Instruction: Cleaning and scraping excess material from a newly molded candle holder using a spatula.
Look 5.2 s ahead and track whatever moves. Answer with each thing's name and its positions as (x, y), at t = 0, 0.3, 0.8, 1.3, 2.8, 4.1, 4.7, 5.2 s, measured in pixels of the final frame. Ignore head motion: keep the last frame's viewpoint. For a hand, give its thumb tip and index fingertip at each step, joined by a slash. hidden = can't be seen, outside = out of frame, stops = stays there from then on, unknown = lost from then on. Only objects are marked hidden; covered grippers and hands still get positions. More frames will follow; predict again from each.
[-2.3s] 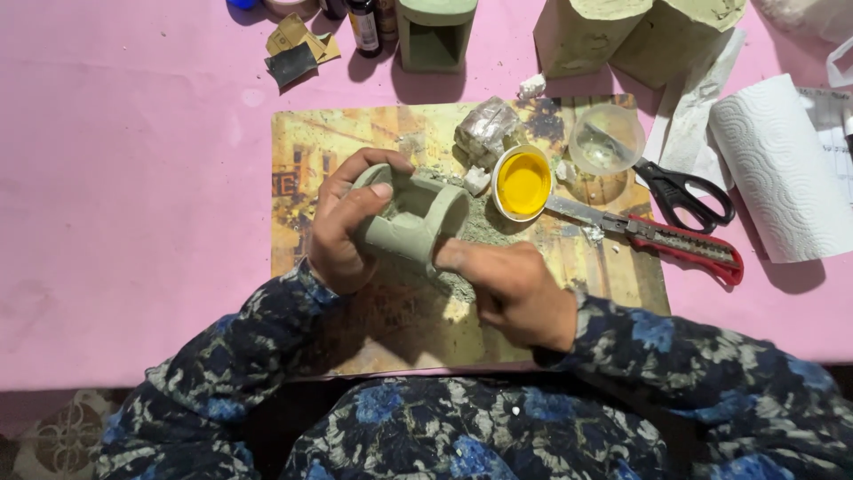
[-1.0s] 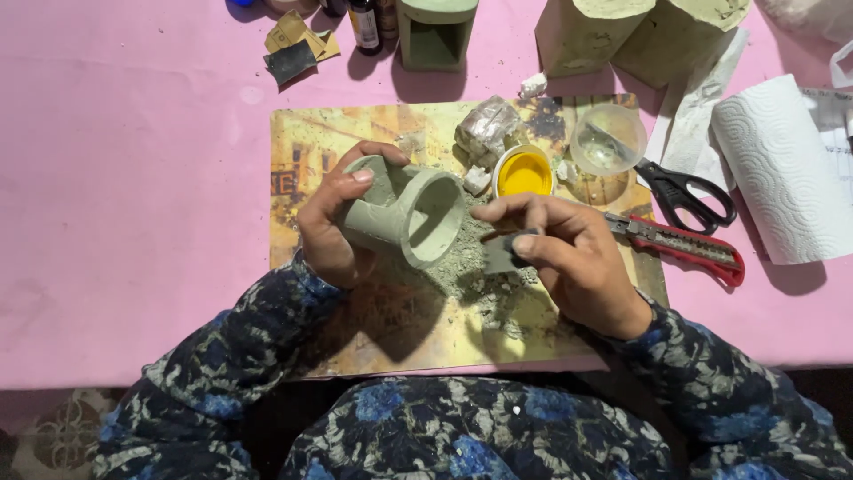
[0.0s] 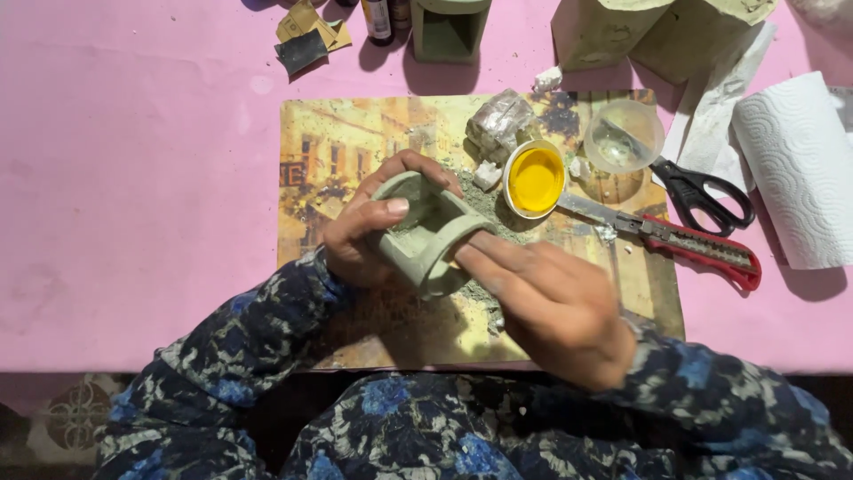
gray-green molded candle holder: (433, 233) (428, 231) (422, 224) (419, 211) (412, 209) (407, 197) (402, 186) (408, 200)
left hand: (392, 209)/(438, 178) (391, 204)/(431, 178) (388, 202)/(423, 168) (380, 183)/(414, 156) (365, 175)/(405, 153) (356, 169)/(388, 143) (351, 164)/(388, 143) (362, 168)/(407, 151)
right hand: (496, 284)/(470, 252) (485, 303)/(447, 266) (479, 288)/(446, 260) (473, 280)/(439, 246) (478, 289)/(424, 240) (454, 293)/(427, 233) (487, 257)/(458, 221) (462, 245)/(443, 224)

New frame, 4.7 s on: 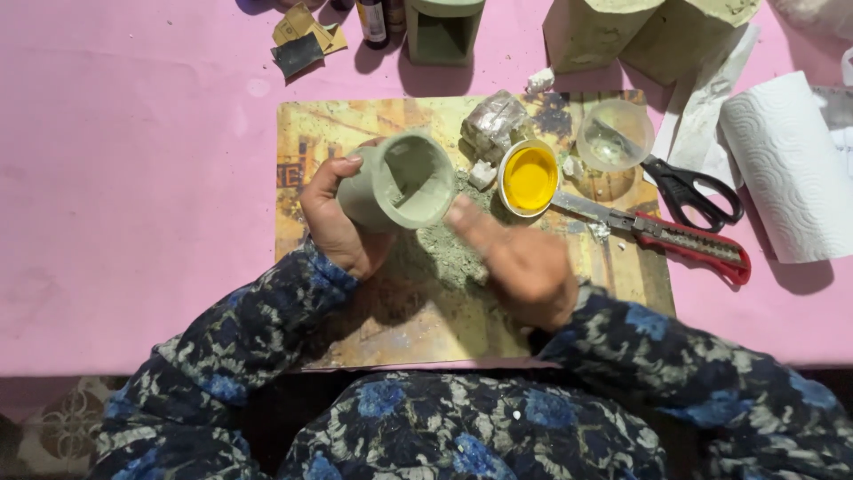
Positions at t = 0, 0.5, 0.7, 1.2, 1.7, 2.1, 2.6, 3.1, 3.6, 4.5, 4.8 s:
gray-green molded candle holder: (397, 183) (404, 196) (400, 197) (407, 197) (405, 226) (415, 197) (410, 196) (416, 213) (421, 233) (413, 224) (416, 224)
small sandpaper piece: hidden (430, 220) (444, 206) (450, 217) (455, 228) (459, 237) (449, 215) (433, 238) (417, 258) hidden hidden
left hand: (346, 161)/(383, 140) (357, 164)/(403, 147) (352, 166)/(398, 157) (364, 161)/(401, 156) (392, 177)/(423, 178) (382, 157)/(423, 158) (366, 161)/(400, 144) (395, 196)/(411, 155) (400, 229)/(413, 187) (381, 208)/(403, 172) (384, 203)/(407, 172)
right hand: (483, 252)/(453, 216) (458, 240)/(439, 219) (483, 231)/(452, 206) (508, 177)/(482, 161) (440, 223)/(407, 186) (481, 266)/(460, 261) (491, 241)/(446, 222) (459, 258)/(434, 242) (484, 285)/(433, 262) (482, 291)/(442, 268) (482, 281)/(441, 263)

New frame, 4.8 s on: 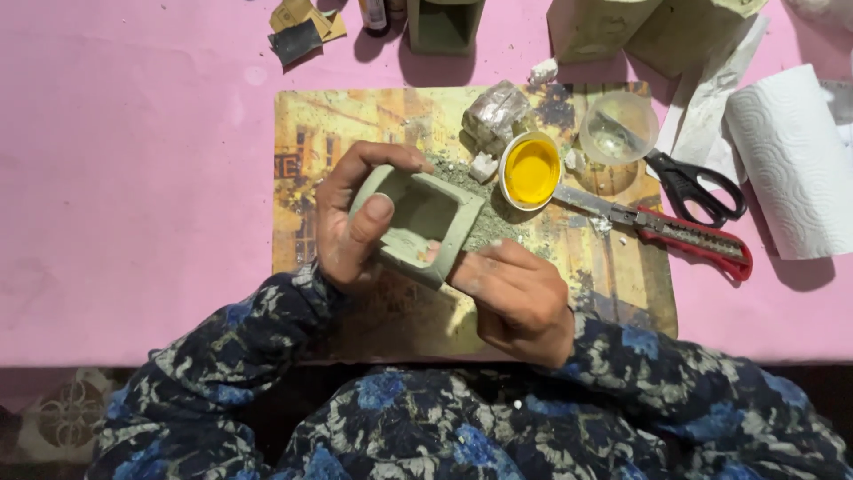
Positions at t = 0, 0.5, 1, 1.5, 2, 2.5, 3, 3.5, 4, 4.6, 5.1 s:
gray-green molded candle holder: (417, 224) (411, 220) (424, 228) (419, 224) (413, 224) (429, 225) (414, 212) (410, 212) (434, 225) (450, 230) (466, 240)
small sandpaper piece: hidden (416, 247) (413, 248) (411, 249) (408, 249) (443, 238) (476, 226) (508, 216) (484, 258) (495, 255) hidden
left hand: (385, 203)/(408, 170) (377, 200)/(404, 160) (395, 210)/(418, 178) (389, 201)/(415, 165) (380, 203)/(408, 166) (396, 205)/(421, 171) (378, 185)/(405, 153) (345, 156)/(423, 142) (363, 160)/(441, 163) (382, 164)/(474, 174) (421, 199)/(474, 175)
right hand: (482, 281)/(442, 263) (478, 280)/(438, 261) (474, 281)/(423, 254) (476, 278)/(428, 253) (477, 289)/(424, 254) (471, 270)/(418, 247) (487, 279)/(454, 261) (535, 228)/(520, 215) (518, 266)/(512, 255) (519, 256)/(523, 238) (475, 287)/(437, 246)

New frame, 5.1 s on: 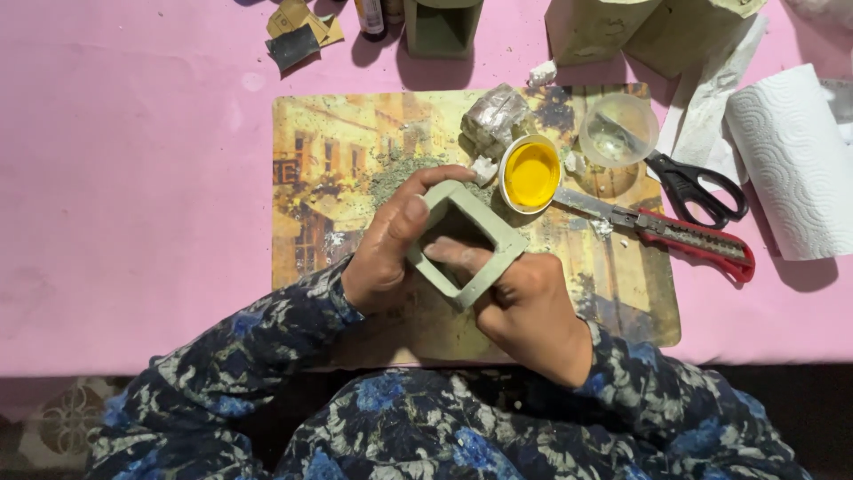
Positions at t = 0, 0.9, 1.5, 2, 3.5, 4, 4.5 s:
gray-green molded candle holder: (462, 243) (451, 227) (460, 246) (454, 237) (418, 202) (439, 219) (440, 217)
small sandpaper piece: hidden hidden hidden (424, 253) (495, 216) (443, 227) hidden
left hand: (417, 202)/(470, 177) (413, 192)/(447, 163) (428, 206)/(460, 184) (414, 193)/(451, 171) (359, 152)/(412, 138) (390, 182)/(432, 152) (398, 195)/(427, 157)
right hand: (473, 289)/(434, 248) (486, 288)/(444, 254) (458, 279)/(435, 252) (482, 290)/(435, 256) (515, 241)/(498, 215) (469, 241)/(453, 215) (511, 265)/(477, 242)

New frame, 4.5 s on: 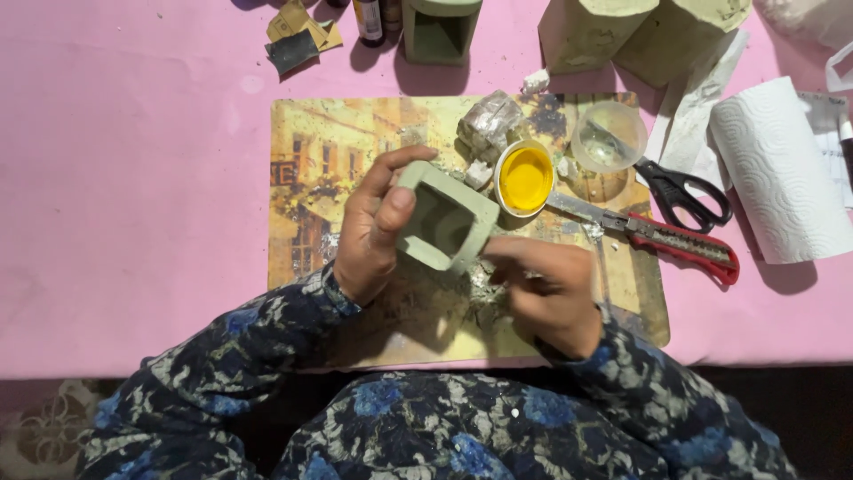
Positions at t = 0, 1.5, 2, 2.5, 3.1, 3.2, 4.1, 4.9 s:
gray-green molded candle holder: (444, 216) (446, 223) (441, 224) (441, 229) (433, 257) (432, 262) (436, 281) (446, 221)
small sandpaper piece: hidden (436, 281) (478, 227) (454, 245) hidden hidden hidden (517, 203)
left hand: (403, 194)/(431, 156) (422, 185)/(446, 173) (421, 183)/(446, 172) (421, 186)/(449, 178) (406, 212)/(454, 183) (412, 217)/(458, 203) (411, 240)/(446, 219) (434, 187)/(474, 199)
right hand: (512, 264)/(480, 241) (473, 303)/(447, 285) (516, 237)/(489, 224) (508, 276)/(466, 258) (519, 275)/(480, 257) (526, 290)/(489, 284) (507, 255)/(475, 239) (537, 206)/(523, 195)

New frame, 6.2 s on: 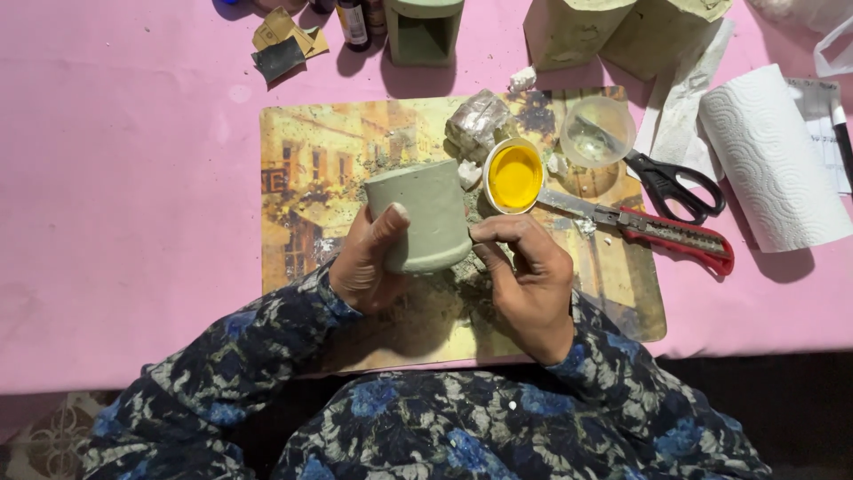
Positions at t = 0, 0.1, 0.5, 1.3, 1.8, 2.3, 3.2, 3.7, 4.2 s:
gray-green molded candle holder: (418, 217) (420, 219) (424, 225) (419, 228) (416, 227) (408, 220) (404, 226) stops
left hand: (399, 212)/(430, 181) (408, 223)/(440, 181) (435, 255)/(441, 185) (421, 238)/(436, 187) (420, 235)/(433, 184) (415, 232)/(425, 184) (381, 236)/(434, 183) stops
right hand: (480, 245)/(479, 234) (478, 247)/(479, 238) (503, 241)/(513, 236) (489, 253)/(471, 247) (495, 253)/(474, 244) (498, 259)/(467, 248) (487, 263)/(465, 261) stops

